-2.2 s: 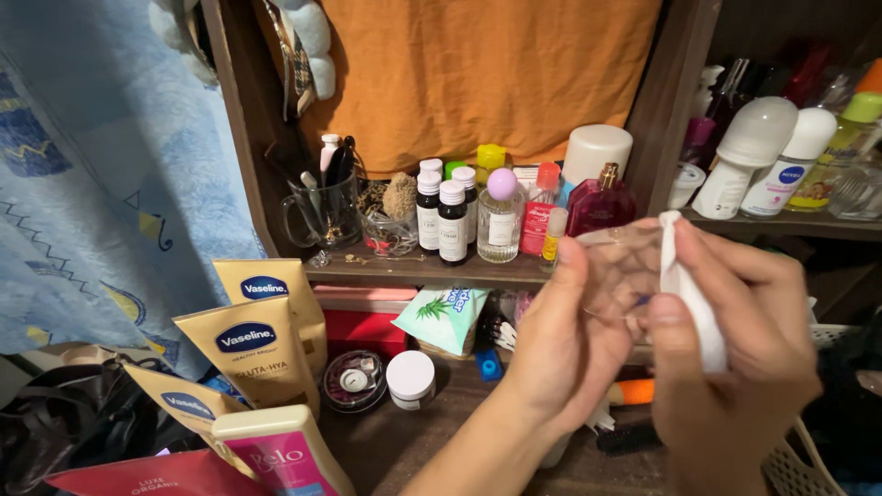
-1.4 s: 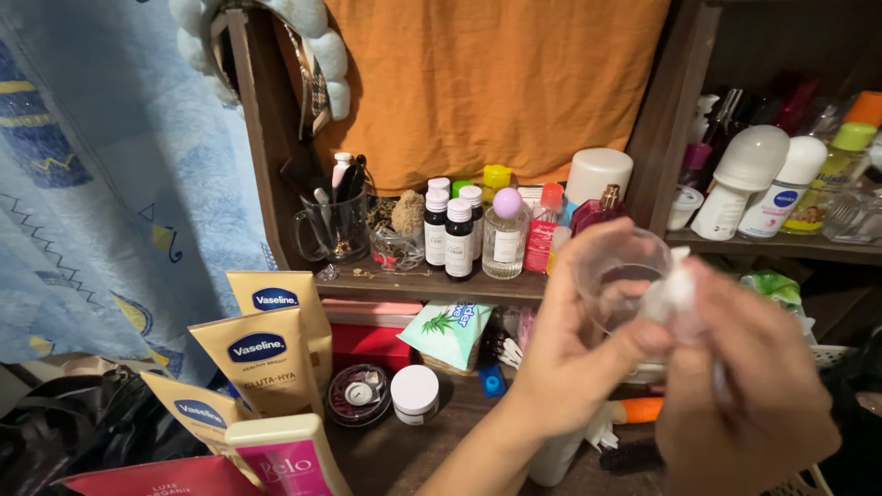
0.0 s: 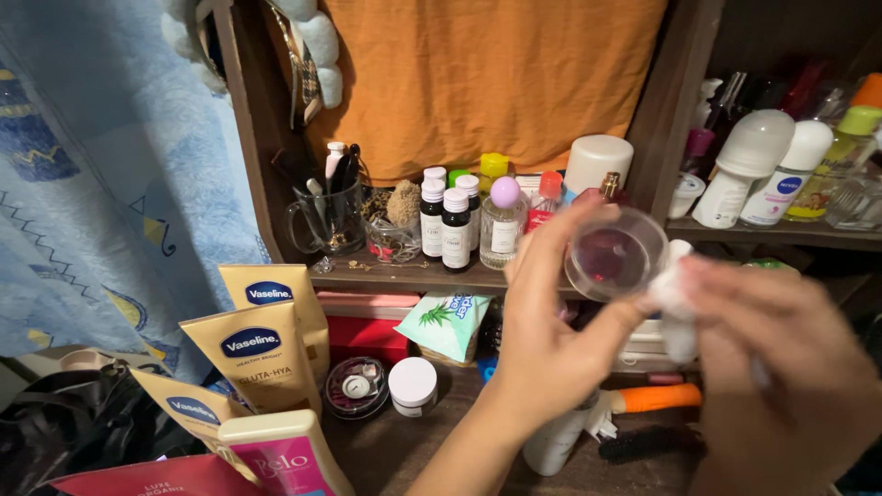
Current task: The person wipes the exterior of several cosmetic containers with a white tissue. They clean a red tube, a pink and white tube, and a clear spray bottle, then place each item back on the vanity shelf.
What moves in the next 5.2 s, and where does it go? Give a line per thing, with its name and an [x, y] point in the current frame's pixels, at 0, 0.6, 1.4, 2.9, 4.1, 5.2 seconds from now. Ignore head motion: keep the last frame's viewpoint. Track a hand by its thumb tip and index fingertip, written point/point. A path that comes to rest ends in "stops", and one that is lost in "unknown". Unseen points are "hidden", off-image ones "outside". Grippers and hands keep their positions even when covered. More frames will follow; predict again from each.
clear plastic cap: [616, 256] [635, 255] [646, 259] [605, 247] [616, 251] [604, 252]
white tissue: [675, 300] [642, 300] [651, 301] [605, 304] [606, 311] [606, 323]
left hand: [644, 303]/[597, 218] [627, 277]/[607, 197] [628, 286]/[618, 212] [598, 270]/[578, 196] [600, 265]/[585, 196] [606, 281]/[589, 197]
right hand: [701, 303]/[689, 284] [664, 310]/[741, 268] [651, 359]/[789, 199] [583, 358]/[693, 243] [593, 380]/[718, 217] [609, 420]/[701, 224]

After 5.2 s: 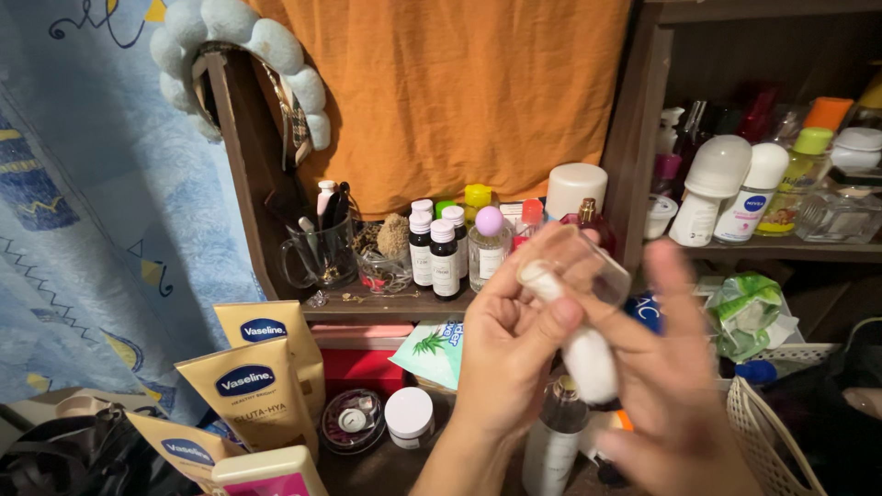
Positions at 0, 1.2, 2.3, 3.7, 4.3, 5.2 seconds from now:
clear plastic cap: [573, 273] [572, 280] [572, 272] [568, 263] [575, 256] [598, 268]
white tissue: [577, 338] [575, 344] [568, 324] [566, 309] [576, 309] [610, 305]
left hand: [573, 299]/[559, 223] [570, 308]/[547, 224] [565, 297]/[548, 226] [562, 284]/[541, 221] [548, 270]/[550, 222] [586, 290]/[573, 235]
right hand: [585, 428]/[654, 244] [590, 410]/[640, 245] [563, 384]/[637, 246] [559, 363]/[631, 232] [574, 378]/[642, 240] [578, 361]/[661, 232]

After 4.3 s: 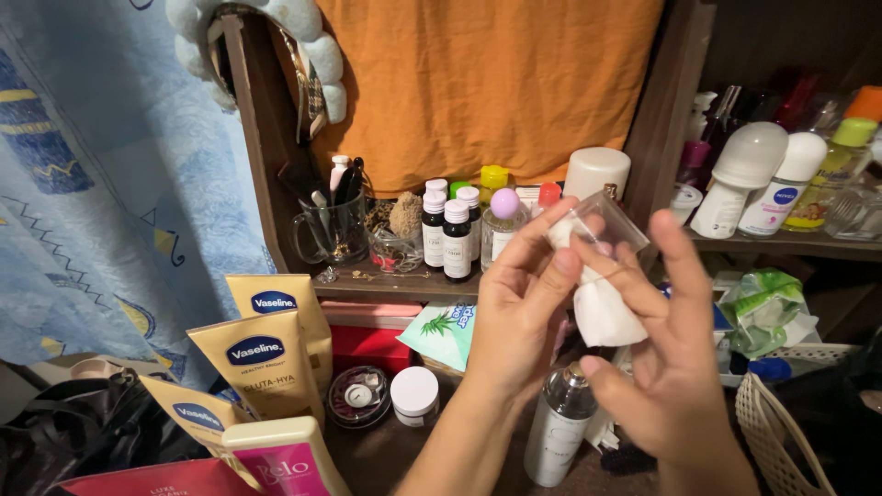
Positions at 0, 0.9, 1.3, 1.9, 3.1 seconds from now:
clear plastic cap: [598, 237] [622, 250] [637, 250] [597, 245] [590, 246]
white tissue: [595, 292] [633, 290] [662, 301] [600, 308] [593, 296]
left hand: [569, 250]/[571, 201] [608, 273]/[596, 215] [608, 276]/[609, 216] [593, 270]/[580, 213] [567, 253]/[573, 207]
right hand: [589, 363]/[672, 222] [594, 347]/[695, 213] [666, 367]/[768, 205] [570, 333]/[648, 228] [566, 328]/[646, 232]

